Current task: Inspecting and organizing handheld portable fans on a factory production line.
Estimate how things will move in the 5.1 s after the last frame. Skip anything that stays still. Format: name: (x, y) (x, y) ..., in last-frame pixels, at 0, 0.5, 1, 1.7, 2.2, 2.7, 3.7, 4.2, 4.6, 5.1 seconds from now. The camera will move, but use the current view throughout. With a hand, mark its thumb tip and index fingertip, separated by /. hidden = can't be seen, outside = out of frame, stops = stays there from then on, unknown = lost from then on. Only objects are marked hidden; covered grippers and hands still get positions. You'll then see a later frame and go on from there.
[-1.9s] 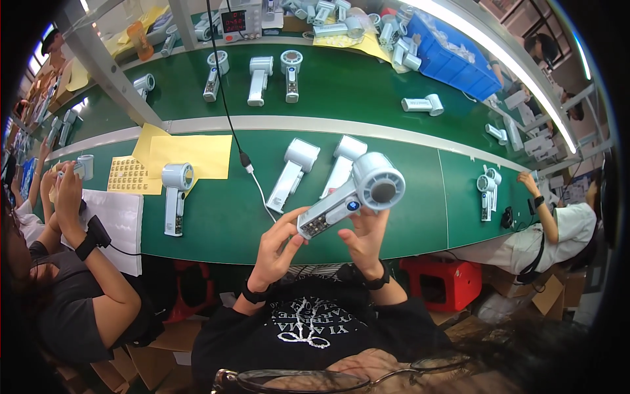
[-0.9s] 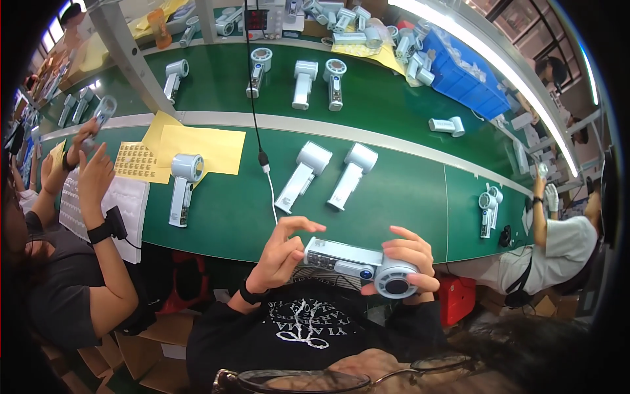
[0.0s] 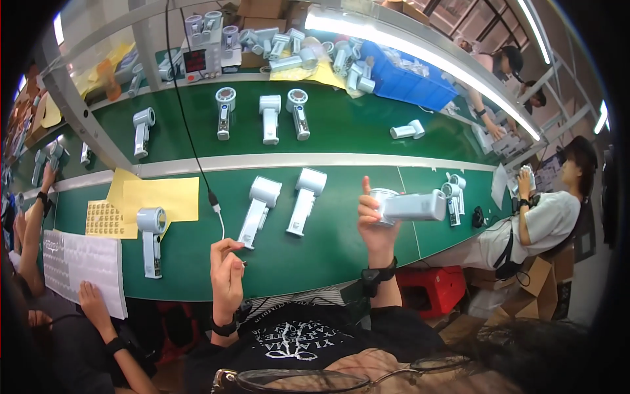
light blue handheld fan: (406, 206) (367, 122) stops
light blue handheld fan: (270, 118) (270, 118) (289, 114) (332, 193) (337, 196) stops
light blue handheld fan: (299, 112) (299, 112) (313, 108) (350, 182) (353, 183) stops
light blue handheld fan: (224, 112) (224, 112) (224, 112) (224, 112) (266, 112) (220, 184) (232, 181) stops
light blue handheld fan: (143, 131) (143, 131) (143, 131) (143, 131) (143, 131) (143, 131) (279, 216) (316, 246) stops
white charging cable: (222, 225) (223, 222) (222, 225) (220, 226) (217, 233) (161, 280) (211, 233) (223, 244) stops
left hand: (235, 258)/(241, 269) (221, 251)/(230, 252) (225, 257)/(229, 263) (221, 262)/(228, 267) (218, 268)/(223, 278) (148, 357)/(162, 343) (251, 253)/(254, 255) (279, 265)/(278, 261) (273, 266)/(275, 261) (266, 267)/(267, 269)
right hand: (404, 194)/(375, 175) (380, 119)/(396, 119) (292, 130)/(315, 121) (347, 196)/(365, 192) (276, 123)/(289, 119) (247, 171)/(238, 160) (347, 198)/(348, 169) (359, 230)/(356, 203) (336, 235)/(340, 207) (325, 264)/(336, 208)

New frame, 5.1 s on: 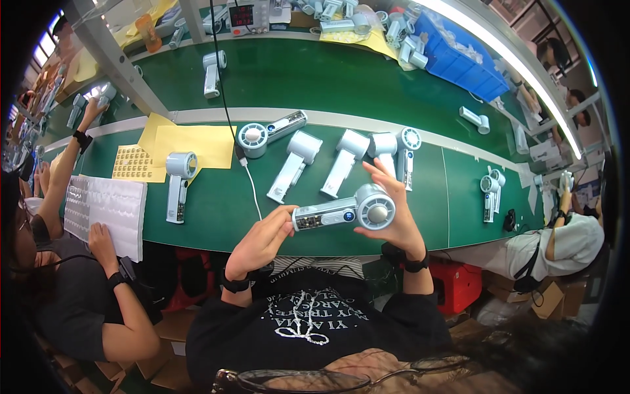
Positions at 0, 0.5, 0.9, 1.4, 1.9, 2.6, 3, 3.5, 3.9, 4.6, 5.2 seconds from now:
light blue handheld fan: (346, 211) (349, 225) (349, 237) (466, 252) (415, 181) (357, 81) (374, 85) stops
light blue handheld fan: (213, 73) (213, 73) (213, 73) (213, 73) (213, 73) (213, 73) (213, 73) (317, 72) (331, 190) (336, 203) (336, 205)
white charging cable: (254, 191) (256, 192) (249, 192) (240, 177) (246, 188) (241, 178) (241, 173) (237, 175) (253, 188) (245, 191) (250, 190)
left hand: (291, 223)/(292, 226) (294, 221)/(292, 235) (289, 234)/(282, 242) (267, 220)/(264, 228) (296, 228)/(286, 230) (274, 209)/(265, 215) (261, 200)/(259, 211) (259, 201)/(262, 204) (299, 211)/(300, 217) (297, 224)/(293, 223) (287, 222)/(288, 218)
right hand: (353, 231)/(375, 173) (349, 247)/(395, 195) (355, 261)/(412, 222) (492, 252)/(495, 195) (433, 177)/(423, 149) (364, 76)/(379, 60) (299, 61)/(285, 55) (352, 98)/(351, 66) (388, 184)/(383, 154) (373, 200)/(380, 166) (356, 203)/(365, 176)

